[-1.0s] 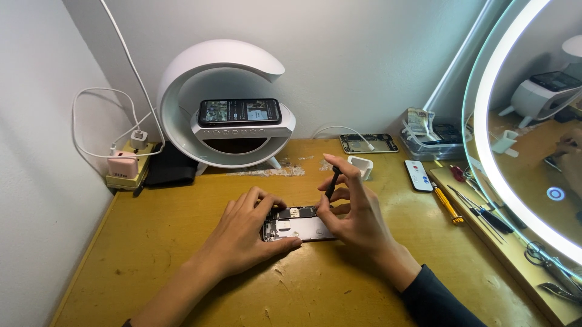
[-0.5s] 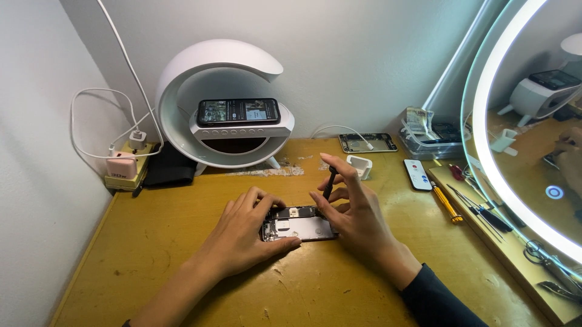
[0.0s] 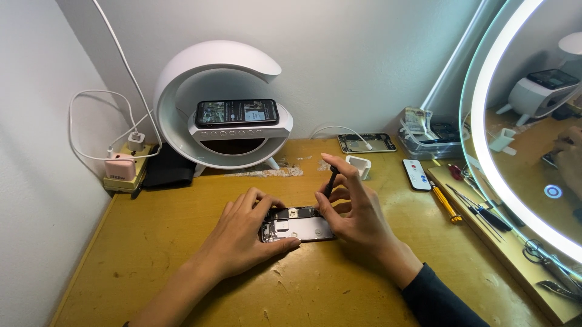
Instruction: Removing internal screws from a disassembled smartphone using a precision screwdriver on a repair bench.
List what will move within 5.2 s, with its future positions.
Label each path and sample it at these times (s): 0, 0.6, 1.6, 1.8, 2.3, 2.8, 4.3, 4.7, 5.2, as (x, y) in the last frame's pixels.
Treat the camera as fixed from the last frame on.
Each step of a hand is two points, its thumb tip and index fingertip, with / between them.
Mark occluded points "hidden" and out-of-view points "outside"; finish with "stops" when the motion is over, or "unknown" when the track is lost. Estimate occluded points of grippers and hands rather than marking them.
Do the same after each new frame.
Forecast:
black precision screwdriver: (329, 187) (336, 181) (340, 179) (339, 179) (340, 179) (345, 177) (330, 187) stops
left hand: (299, 242)/(284, 208) (299, 242)/(284, 209) (299, 243)/(284, 209) (299, 242)/(284, 209) (299, 242)/(285, 209) (299, 242)/(284, 209) (307, 236)/(295, 221) (306, 235)/(297, 226) (303, 232)/(298, 225)
right hand: (317, 200)/(326, 157) (321, 191)/(338, 148) (325, 188)/(344, 147) (324, 188)/(343, 148) (325, 186)/(344, 150) (330, 185)/(351, 146) (314, 193)/(337, 154) stops

